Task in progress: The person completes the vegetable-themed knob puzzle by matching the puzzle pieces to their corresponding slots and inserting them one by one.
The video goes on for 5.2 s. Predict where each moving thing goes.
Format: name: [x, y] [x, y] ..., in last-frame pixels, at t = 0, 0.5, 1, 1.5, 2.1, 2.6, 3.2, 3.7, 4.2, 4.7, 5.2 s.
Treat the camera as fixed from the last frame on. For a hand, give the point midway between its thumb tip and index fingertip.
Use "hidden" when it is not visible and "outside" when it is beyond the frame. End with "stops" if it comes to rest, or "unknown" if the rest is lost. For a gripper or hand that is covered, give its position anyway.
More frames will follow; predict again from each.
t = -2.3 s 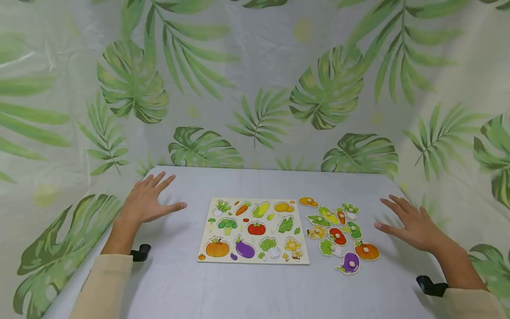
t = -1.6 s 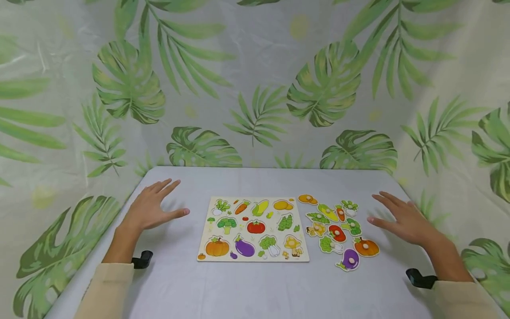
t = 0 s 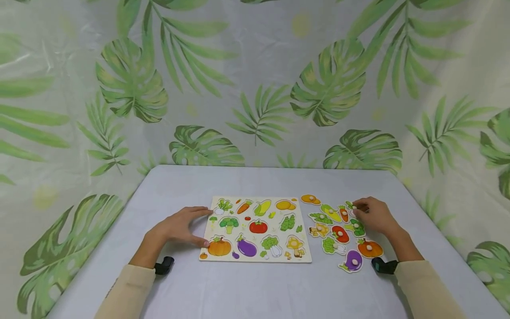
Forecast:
white radish puzzle piece: [351, 208] [351, 209] [350, 204] [313, 196] [279, 199] [260, 202] [239, 205] [224, 207] [218, 208] stops
right hand: [355, 207] [355, 208] [352, 203] [317, 196] [285, 198] [265, 201] [243, 204] [230, 205] [224, 205] stops

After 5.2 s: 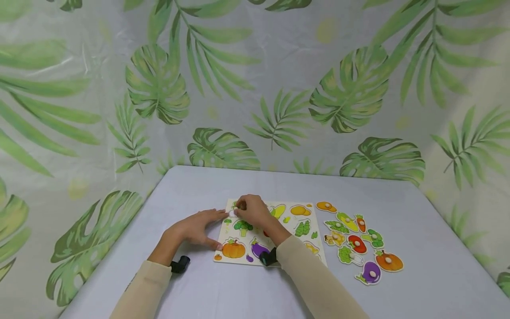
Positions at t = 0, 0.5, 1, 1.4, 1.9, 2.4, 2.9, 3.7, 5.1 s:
right hand: [239, 208] [246, 206] [258, 204] [279, 202] [307, 200] [341, 201] [361, 206] [362, 221] [364, 221]

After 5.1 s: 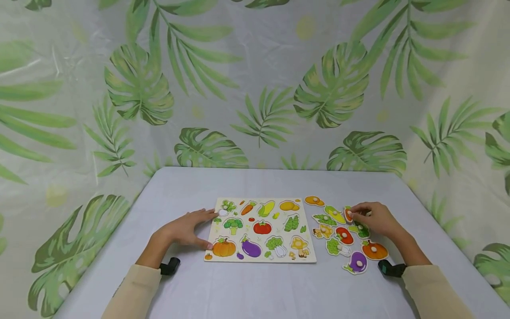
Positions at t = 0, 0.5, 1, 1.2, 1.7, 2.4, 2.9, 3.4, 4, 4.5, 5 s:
orange carrot puzzle piece: [348, 214] [346, 213] [340, 207] [337, 207] [329, 206] [304, 205] [284, 201] [269, 202] [253, 205] [247, 208] [246, 208]
right hand: [351, 213] [349, 211] [343, 206] [340, 205] [332, 204] [308, 203] [288, 200] [273, 200] [259, 203] [253, 205] [251, 207]

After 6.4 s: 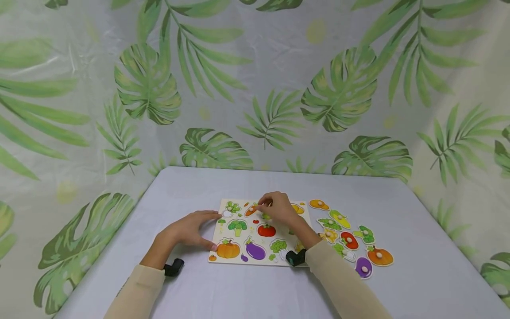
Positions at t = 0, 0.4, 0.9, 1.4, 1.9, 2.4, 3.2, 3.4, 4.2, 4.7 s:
right hand: [261, 206] [271, 204] [293, 195] [314, 196] [330, 203] [338, 207] [341, 218] [340, 218] [341, 212] [338, 209]

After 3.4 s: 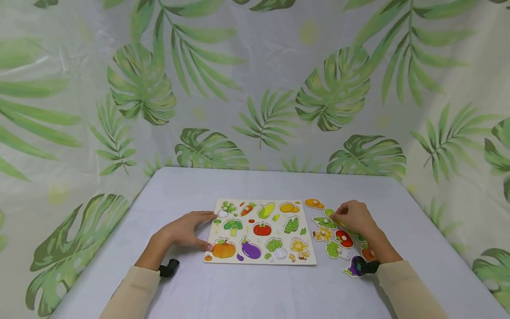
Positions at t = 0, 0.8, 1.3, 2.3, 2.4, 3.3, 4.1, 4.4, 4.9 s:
yellow corn puzzle piece: [332, 215] [333, 214] [330, 212] [314, 204] [311, 203] [294, 199] [279, 205] [272, 207] [266, 211]
right hand: [335, 217] [336, 211] [333, 208] [318, 202] [315, 201] [298, 197] [283, 201] [277, 203] [271, 206]

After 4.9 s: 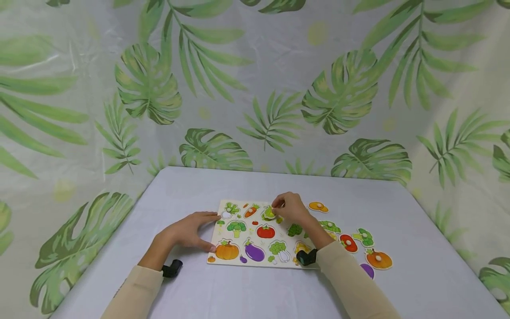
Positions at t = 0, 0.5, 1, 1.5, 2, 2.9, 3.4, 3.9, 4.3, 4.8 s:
right hand: [275, 208] [272, 211] [272, 212] [280, 209] [289, 208] [314, 202] [321, 204] stops

